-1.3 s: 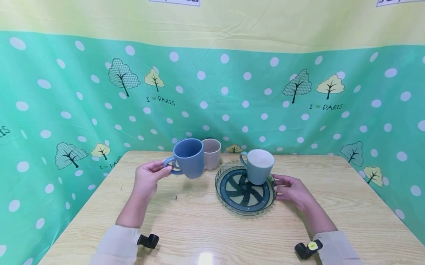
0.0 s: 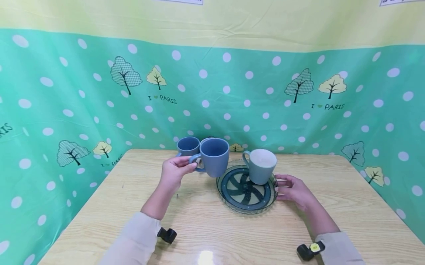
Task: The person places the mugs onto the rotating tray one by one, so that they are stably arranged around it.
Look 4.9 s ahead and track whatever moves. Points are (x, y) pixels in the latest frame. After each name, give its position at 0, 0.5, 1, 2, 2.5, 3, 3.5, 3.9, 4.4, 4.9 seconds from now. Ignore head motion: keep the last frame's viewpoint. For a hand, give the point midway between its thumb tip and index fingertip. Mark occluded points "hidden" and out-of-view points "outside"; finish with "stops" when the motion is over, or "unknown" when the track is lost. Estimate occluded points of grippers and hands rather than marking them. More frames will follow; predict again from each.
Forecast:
blue mug: (214, 157) (225, 157) (232, 159) (234, 163) (237, 162) (237, 162) stops
left hand: (192, 162) (202, 160) (211, 162) (215, 167) (217, 166) (217, 164) (217, 164) (212, 167) (209, 174) (205, 175)

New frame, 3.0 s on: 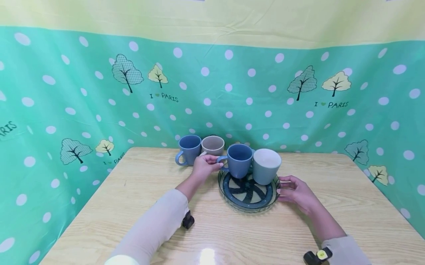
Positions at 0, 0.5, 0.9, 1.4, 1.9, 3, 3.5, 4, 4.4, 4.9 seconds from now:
left hand: (219, 163) (219, 163) (214, 166) (211, 173) (207, 174) (182, 166) (177, 161) (173, 158) stops
right hand: (277, 186) (277, 187) (279, 185) (278, 178) (276, 177) (276, 179) (277, 180) (277, 183) stops

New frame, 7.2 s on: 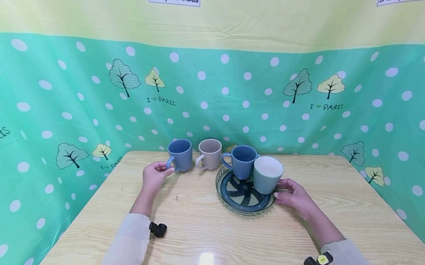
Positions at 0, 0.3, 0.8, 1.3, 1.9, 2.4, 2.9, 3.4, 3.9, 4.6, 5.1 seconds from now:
blue mug: (181, 155) (178, 155) (178, 156) (179, 156) (182, 159) (184, 160) (187, 161) (191, 162) (196, 162) (204, 163) (211, 165)
left hand: (168, 168) (165, 169) (164, 170) (163, 170) (165, 174) (166, 176) (169, 176) (173, 177) (178, 178) (186, 178) (192, 179)

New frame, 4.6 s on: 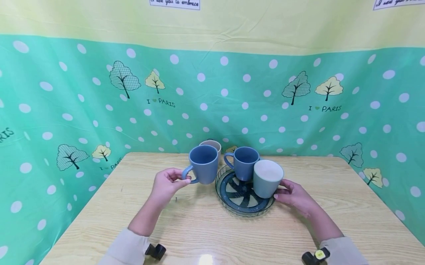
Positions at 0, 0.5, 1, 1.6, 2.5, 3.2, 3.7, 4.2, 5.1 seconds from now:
blue mug: (204, 164) (211, 166) (218, 168) (224, 170) (229, 172) (230, 170) (231, 166) (232, 165) (235, 163)
left hand: (186, 179) (192, 180) (198, 182) (206, 184) (211, 185) (213, 182) (213, 178) (213, 176) (205, 172)

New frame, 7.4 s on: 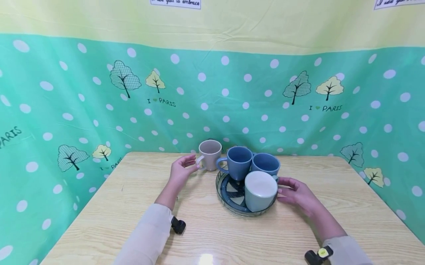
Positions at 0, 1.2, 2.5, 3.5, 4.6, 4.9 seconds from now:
beige mug: (210, 155) (210, 155) (208, 159) stops
left hand: (194, 162) (198, 165) (194, 167) (188, 169) stops

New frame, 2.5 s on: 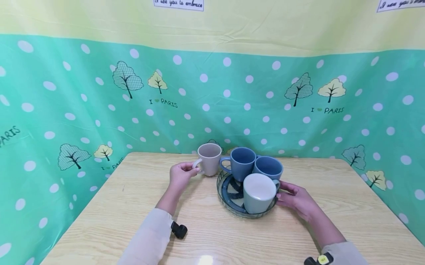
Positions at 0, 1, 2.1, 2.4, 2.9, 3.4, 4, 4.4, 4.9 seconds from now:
beige mug: (209, 160) (206, 160) (206, 163) (207, 162) (212, 164) (220, 167) (227, 171) stops
left hand: (195, 168) (190, 170) (186, 172) (188, 173) (193, 174) (200, 177) (207, 182) (209, 183) (211, 183)

